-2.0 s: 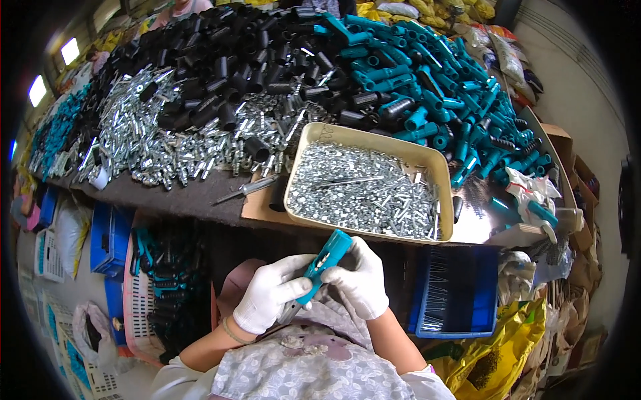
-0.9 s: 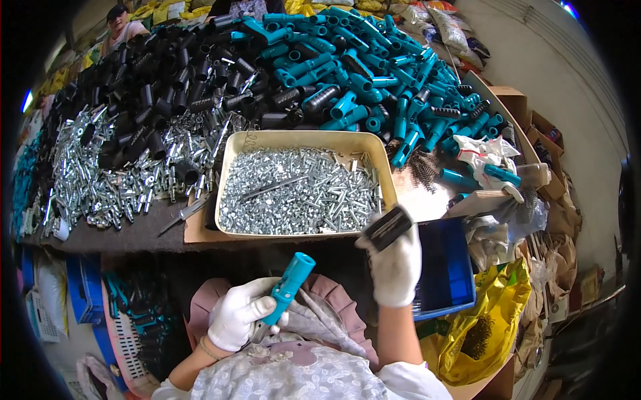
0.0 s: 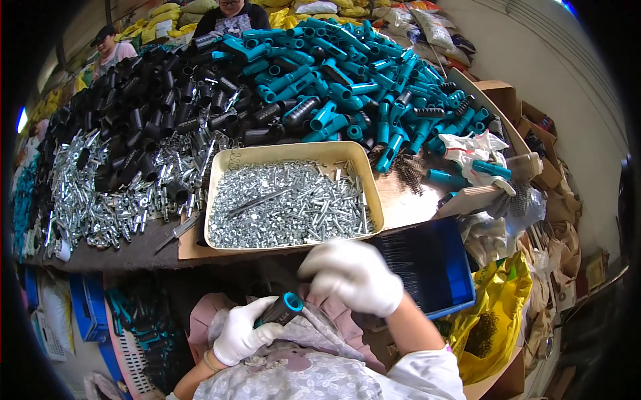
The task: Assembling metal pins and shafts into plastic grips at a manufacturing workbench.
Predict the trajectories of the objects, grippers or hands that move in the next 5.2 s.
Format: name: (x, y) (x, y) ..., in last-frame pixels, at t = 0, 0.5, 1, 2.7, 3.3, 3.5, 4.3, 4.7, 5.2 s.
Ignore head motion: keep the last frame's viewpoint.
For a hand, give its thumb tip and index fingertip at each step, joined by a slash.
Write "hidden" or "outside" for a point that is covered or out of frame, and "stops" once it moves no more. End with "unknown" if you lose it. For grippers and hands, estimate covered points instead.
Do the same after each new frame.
teal plastic grip housing with metal tube: (272, 317) (277, 316) (266, 309) (218, 306) (228, 334) (227, 345) (213, 308) (223, 329) (202, 315)
black plastic sleeve: (281, 310) (288, 310) (274, 303) (220, 297) (233, 332) (238, 342) (219, 305) (228, 323) (201, 312)
teal and black pistol handle: (301, 111) (301, 111) (301, 111) (294, 251) (281, 321) (280, 298) (273, 293) (260, 302) (231, 292)
left hand: (282, 329)/(280, 303) (295, 329)/(283, 301) (282, 321)/(276, 296) (240, 321)/(223, 286) (242, 348)/(241, 319) (236, 349)/(250, 333) (226, 322)/(214, 298) (229, 337)/(226, 320) (221, 321)/(212, 307)
right hand: (324, 277)/(318, 264) (412, 177)/(415, 171) (414, 184)/(409, 176) (307, 270)/(309, 232) (284, 335)/(260, 314) (284, 334)/(256, 338) (281, 277)/(260, 253) (267, 305)/(254, 289) (252, 308)/(237, 297)

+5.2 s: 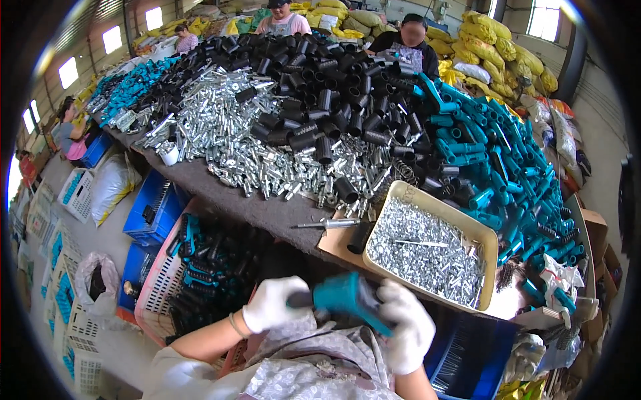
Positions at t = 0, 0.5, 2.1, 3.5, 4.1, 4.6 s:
teal plastic grip housing with metal tube: (294, 300) (304, 344) (339, 325) (353, 335) hidden hidden
black plastic sleeve: (302, 299) (316, 347) hidden hidden hidden hidden
teal and black pistol handle: (353, 299) (371, 352) hidden hidden hidden hidden
short metal nozzle fitting: hidden hidden (240, 196) (326, 320) (329, 315) (327, 325)
left hand: (310, 315)/(309, 299) (309, 340)/(311, 330) (247, 204)/(242, 196) (321, 324)/(329, 318) (319, 308)/(319, 300) (325, 330)/(329, 326)
right hand: (388, 323)/(375, 309) (399, 314)/(380, 304) (329, 337)/(333, 310) (343, 341)/(342, 325) (338, 334)/(340, 319) (339, 338)/(344, 321)

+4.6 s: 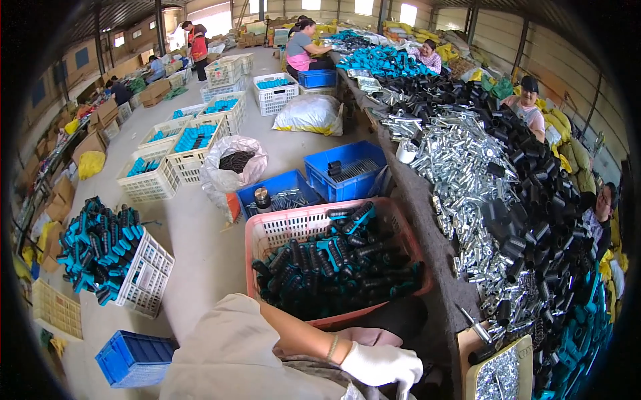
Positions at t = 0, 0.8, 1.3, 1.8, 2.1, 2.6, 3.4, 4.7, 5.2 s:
black plastic sleeve: hidden hidden hidden (382, 388) (373, 380) (381, 380) hidden (385, 221) hidden
teal and black pistol handle: hidden outside outside (395, 393) (386, 383) (391, 384) hidden (394, 223) hidden
short metal nozzle fitting: (404, 388) (408, 387) outside hidden hidden hidden hidden hidden hidden
left hand: (399, 390)/(403, 389) (404, 388)/(421, 385) outside/(447, 391) (372, 386)/(397, 382) (368, 386)/(385, 377) (378, 388)/(390, 377) (376, 385)/(379, 376) (383, 233)/(388, 216) (367, 250)/(365, 246)
right hand: outside/(403, 393) outside outside (394, 370)/(394, 367) (382, 362)/(384, 360) (378, 366)/(382, 363) (391, 363)/(394, 358) (404, 399)/(400, 394) (397, 394)/(395, 387)

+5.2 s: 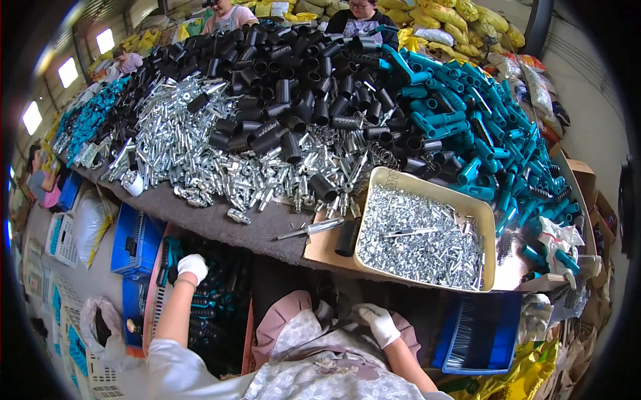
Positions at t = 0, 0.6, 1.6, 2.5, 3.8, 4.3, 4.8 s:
slotted metal shaft with pin tip: (314, 229) (307, 225) (306, 222) (280, 236) (326, 321) (343, 313) (352, 304)
wide metal coil spring: (383, 156) hidden hidden (361, 145) (404, 145) (450, 201) (392, 328)
left hand: (207, 267)/(203, 265) (283, 235)/(276, 232) (275, 215)/(287, 213) (233, 236)/(246, 231) (340, 336)/(339, 317) (351, 328)/(353, 309) (332, 300)/(326, 267)
right hand: (360, 310)/(352, 308) (371, 198)/(362, 191) (345, 163)/(352, 155) (347, 157)/(358, 143) (395, 151)/(407, 151) (458, 218)/(461, 197) (404, 334)/(392, 315)

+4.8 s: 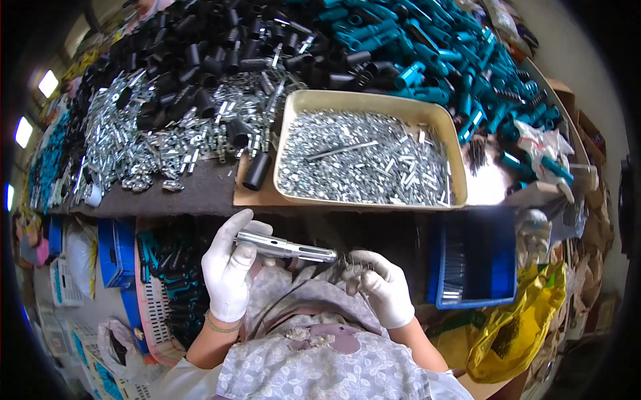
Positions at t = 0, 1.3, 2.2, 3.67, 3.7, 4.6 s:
slotted metal shaft with pin tip: (283, 247) (318, 287) (332, 274) (288, 295) (288, 296) (295, 287)
wide metal coil spring: (350, 268) (338, 283) (347, 267) (315, 284) (314, 285) (320, 276)
thin metal firing pin rod: hidden hidden (443, 257) (360, 271) (357, 275) (335, 271)
left hand: (251, 245)/(250, 212) (319, 300)/(320, 281) (333, 292)/(332, 267) (294, 305)/(289, 282) (297, 306)/(292, 283) (305, 297)/(300, 275)
right hand: (363, 273)/(350, 253) (452, 231)/(452, 228) (454, 255)/(456, 247) (374, 273)/(372, 265) (367, 276)/(365, 268) (343, 292)/(339, 266)

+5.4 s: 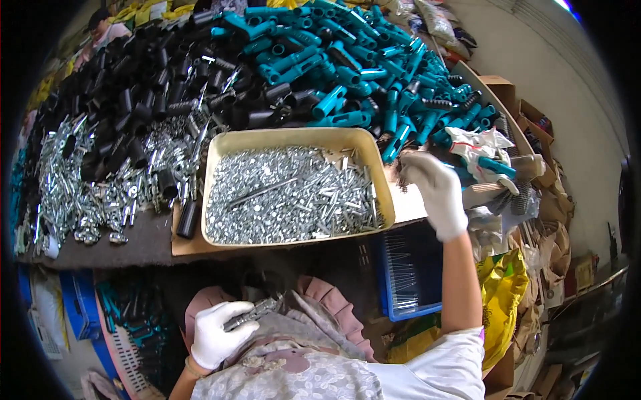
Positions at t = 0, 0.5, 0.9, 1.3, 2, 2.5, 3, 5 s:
slotted metal shaft with pin tip: (247, 316) (251, 314) (250, 313) (252, 333) (255, 344) hidden hidden hidden
teal plastic grip housing: (397, 143) (406, 132) (349, 270) (292, 318) (277, 336) (283, 328) (278, 313) (270, 329)
left hand: (256, 326)/(249, 306) (260, 326)/(253, 306) (259, 323)/(251, 303) (269, 343)/(260, 317) (282, 355)/(278, 320) (292, 338)/(284, 312) (280, 333)/(270, 305) (275, 343)/(267, 320)
right hand: (408, 175)/(403, 165) (401, 141)/(417, 133) (362, 280)/(358, 255) (304, 326)/(295, 305) (283, 335)/(273, 313) (289, 310)/(280, 294) (314, 199)/(320, 196) (282, 333)/(280, 318)

